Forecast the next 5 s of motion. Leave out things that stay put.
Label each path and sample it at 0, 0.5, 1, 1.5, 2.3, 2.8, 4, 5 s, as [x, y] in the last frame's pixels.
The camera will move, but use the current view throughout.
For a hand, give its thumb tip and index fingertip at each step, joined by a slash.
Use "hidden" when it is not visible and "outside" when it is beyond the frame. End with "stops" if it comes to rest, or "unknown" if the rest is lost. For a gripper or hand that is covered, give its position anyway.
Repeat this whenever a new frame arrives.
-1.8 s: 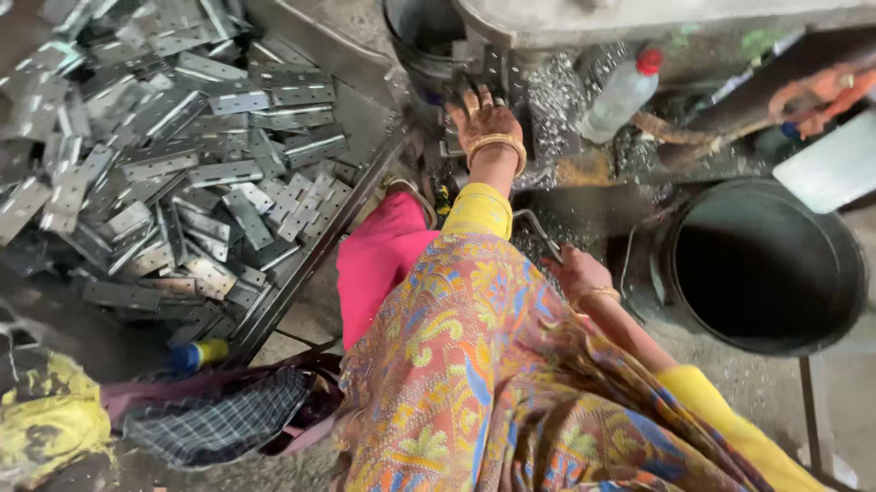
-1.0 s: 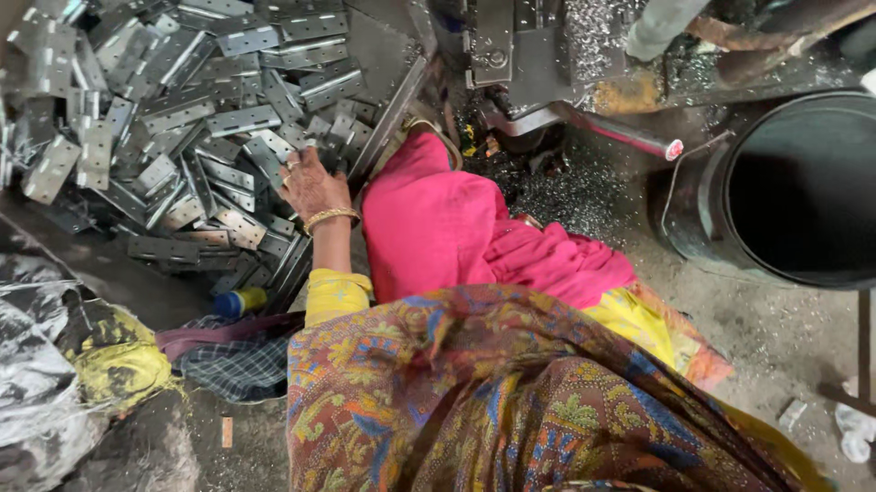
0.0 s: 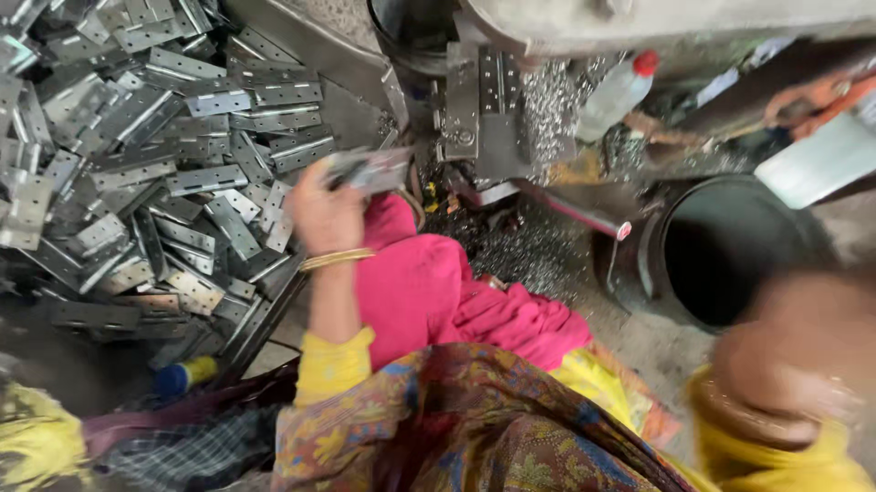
bent metal lever with red handle: [550, 200] [542, 202] [533, 214] [535, 217] [545, 210] [538, 205] [528, 215] [531, 192]
steel hinge: [370, 171] [481, 123] [482, 85] [484, 71] [516, 162] [498, 136] [481, 79] [474, 52]
steel hinge: [281, 216] [281, 216] [281, 216] [281, 216] [281, 216] [281, 216] [281, 216] [214, 197]
left hand: [363, 180]/[354, 161] [504, 148]/[495, 138] [498, 125]/[487, 112] [497, 120]/[495, 94] [501, 163]/[504, 146] [500, 161]/[492, 153] [488, 118]/[486, 90] [275, 205]/[245, 183]
right hand: [561, 217]/[581, 178] [572, 233]/[585, 217] [560, 254]/[572, 248] [562, 253]/[571, 244] [572, 222]/[575, 209] [572, 215]/[576, 207] [554, 258]/[565, 239] [579, 242]/[588, 230]

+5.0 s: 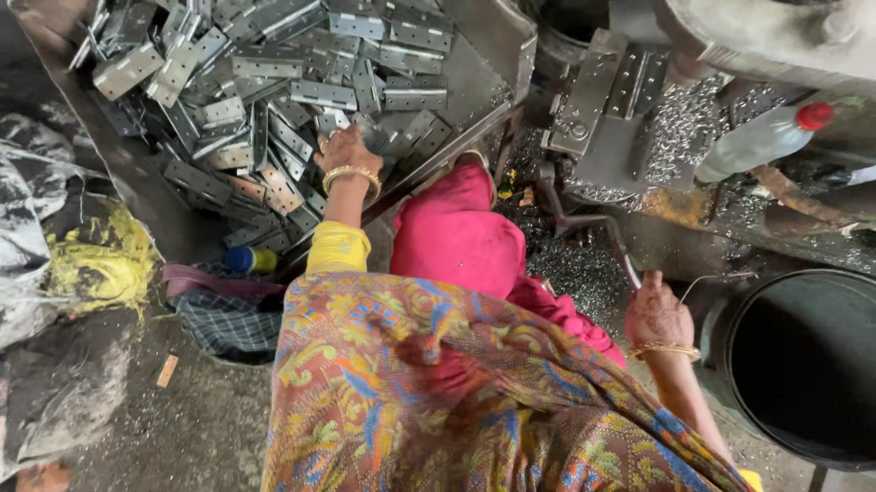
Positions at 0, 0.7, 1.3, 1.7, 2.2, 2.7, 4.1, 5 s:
bent metal lever with red handle: [612, 232] [597, 251] [617, 242] [595, 254] [607, 247] [608, 248] [613, 248] [593, 254]
steel hinge: [342, 130] [600, 136] [611, 131] [606, 131] [640, 103] [637, 103] [618, 125] [610, 116]
left hand: [371, 160]/[353, 132] [604, 180]/[606, 160] [606, 161]/[603, 145] [608, 161]/[601, 146] [609, 149]/[606, 135] [610, 132]/[613, 114] [603, 160]/[597, 152] [602, 152]/[599, 144]
right hand: [635, 299]/[648, 291] [617, 292]/[627, 278] [642, 283]/[650, 272] [610, 304]/[623, 295] [610, 301]/[627, 292] [624, 307]/[641, 295] [622, 293]/[642, 269] [609, 299]/[625, 288]

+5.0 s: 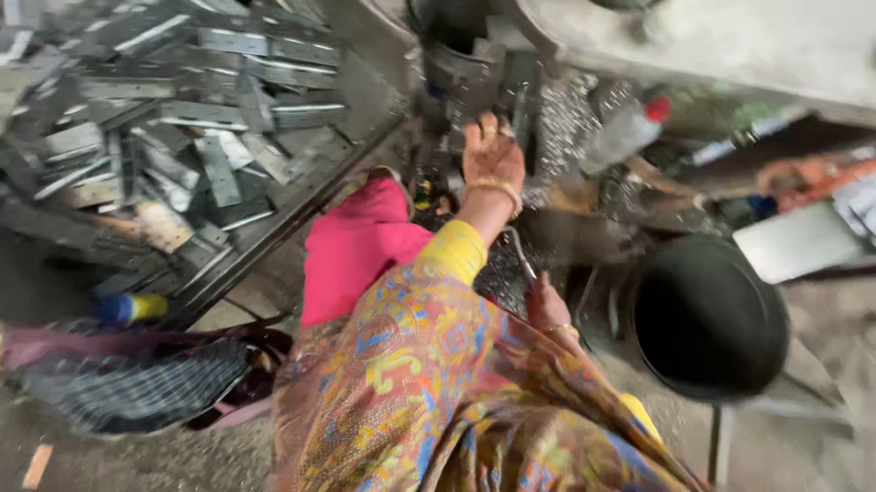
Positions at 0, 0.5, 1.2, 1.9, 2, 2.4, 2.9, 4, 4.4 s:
bent metal lever with red handle: [516, 245] [524, 230] [528, 242] [540, 217] [530, 225] [534, 251] [536, 238] [528, 232] [529, 237]
steel hinge: [512, 112] [515, 96] [529, 80] [519, 72] [519, 72] [519, 72] hidden hidden hidden
steel hinge: [318, 153] [318, 153] [318, 153] [334, 122] [352, 105] [504, 143] [516, 124] [524, 102] [531, 96]
left hand: [514, 147]/[510, 139] [512, 145]/[510, 121] [526, 130]/[523, 111] [341, 132]/[314, 115] [370, 120]/[348, 99] [526, 183]/[521, 157] [514, 143]/[514, 118] [518, 134]/[517, 120] [520, 146]/[522, 108]
right hand: [535, 286]/[548, 274] [539, 280]/[553, 266] [536, 278]/[550, 271] [552, 273]/[564, 268] [543, 277]/[553, 272] [548, 283]/[563, 259] [557, 280]/[569, 272] [541, 276]/[553, 271] [543, 281]/[557, 274]

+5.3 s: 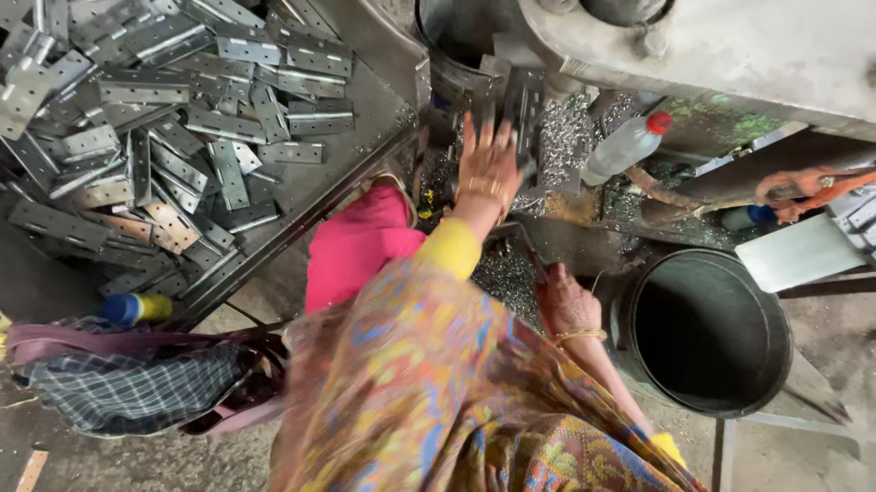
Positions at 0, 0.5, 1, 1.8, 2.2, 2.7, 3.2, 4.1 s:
bent metal lever with red handle: [527, 242] [533, 257] [521, 258] [517, 251] [509, 253] [529, 246] [517, 235] [536, 251]
steel hinge: [523, 102] [520, 143] [515, 140] [518, 102] [505, 103] [528, 94] stops
steel hinge: hidden hidden hidden hidden hidden [318, 58] [364, 127] [511, 149]
left hand: [524, 174]/[510, 144] [545, 164]/[535, 158] [514, 173]/[510, 161] [507, 148]/[508, 125] [504, 143]/[501, 114] [344, 84]/[329, 51] [355, 129]/[353, 127] [517, 179]/[509, 170]
right hand: [541, 290]/[556, 274] [536, 281]/[555, 266] [528, 293]/[542, 288] [524, 286]/[538, 283] [521, 290]/[535, 285] [538, 294]/[551, 289] [531, 286]/[547, 286] [539, 284]/[557, 281]

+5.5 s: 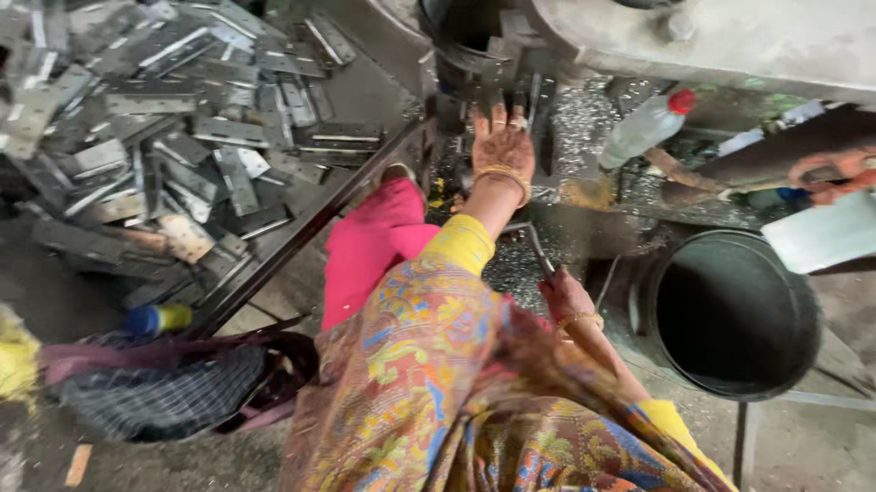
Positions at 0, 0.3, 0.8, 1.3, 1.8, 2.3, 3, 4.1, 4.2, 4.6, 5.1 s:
bent metal lever with red handle: [532, 238] [527, 245] [556, 215] [551, 211] [543, 234] [532, 238] [535, 233] [542, 220] [541, 218] [531, 225] [546, 221]
steel hinge: [527, 107] [522, 92] [543, 171] [528, 137] [510, 126] [517, 119] [522, 89] [530, 75] stops
steel hinge: [342, 138] [342, 138] [342, 138] [342, 138] [342, 138] [342, 138] [342, 138] [342, 137] [347, 129] [329, 131] [505, 138]
left hand: [519, 141]/[519, 115] [517, 133]/[516, 102] [527, 178]/[536, 156] [523, 157]/[521, 142] [517, 154]/[509, 140] [513, 148]/[513, 128] [516, 133]/[515, 121] [336, 138]/[337, 117] [342, 138]/[334, 120] [353, 133]/[353, 115] [520, 164]/[514, 146]
right hand: [541, 283]/[555, 279] [534, 286]/[548, 277] [561, 243]/[587, 226] [565, 249]/[586, 230] [552, 267]/[567, 253] [543, 273]/[557, 269] [553, 273]/[566, 265] [566, 272]/[578, 265] [557, 271]/[569, 257] [545, 274]/[557, 267] [566, 261]/[580, 248]

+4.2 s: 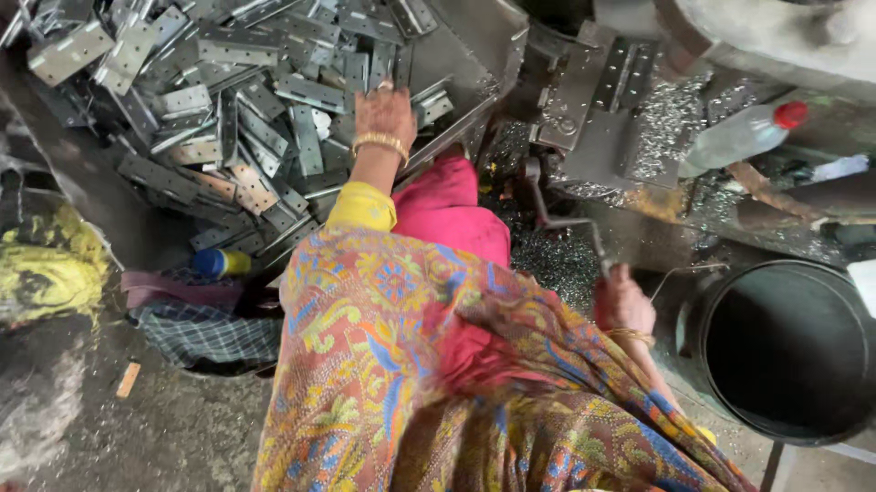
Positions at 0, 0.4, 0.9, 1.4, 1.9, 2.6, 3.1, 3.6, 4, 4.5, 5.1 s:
bent metal lever with red handle: [591, 227] [578, 232] [597, 230] [591, 242] [573, 244] [594, 236] [602, 249] [588, 248] [585, 244] [592, 246] [575, 243]
steel hinge: [422, 104] [411, 102] [593, 134] [605, 108] [616, 84] [616, 114] [609, 146] [615, 124] [616, 110] [611, 95] [615, 76]
left hand: [406, 114]/[401, 95] [420, 110]/[423, 92] [583, 167]/[579, 148] [589, 138]/[587, 117] [588, 128]/[588, 104] [586, 172]/[584, 139] [593, 162]/[587, 148] [590, 157]/[587, 141] [588, 143]/[589, 123] [582, 141]/[581, 118] [588, 122]/[589, 96]
right hand: [598, 283]/[613, 272] [584, 284]/[597, 279] [612, 275]/[629, 264] [603, 283]/[611, 295] [584, 283]/[596, 285] [605, 283]/[632, 264] [607, 281]/[625, 268] [592, 297]/[609, 292] [589, 287]/[603, 285] [596, 280]/[614, 277] [590, 284]/[604, 279]

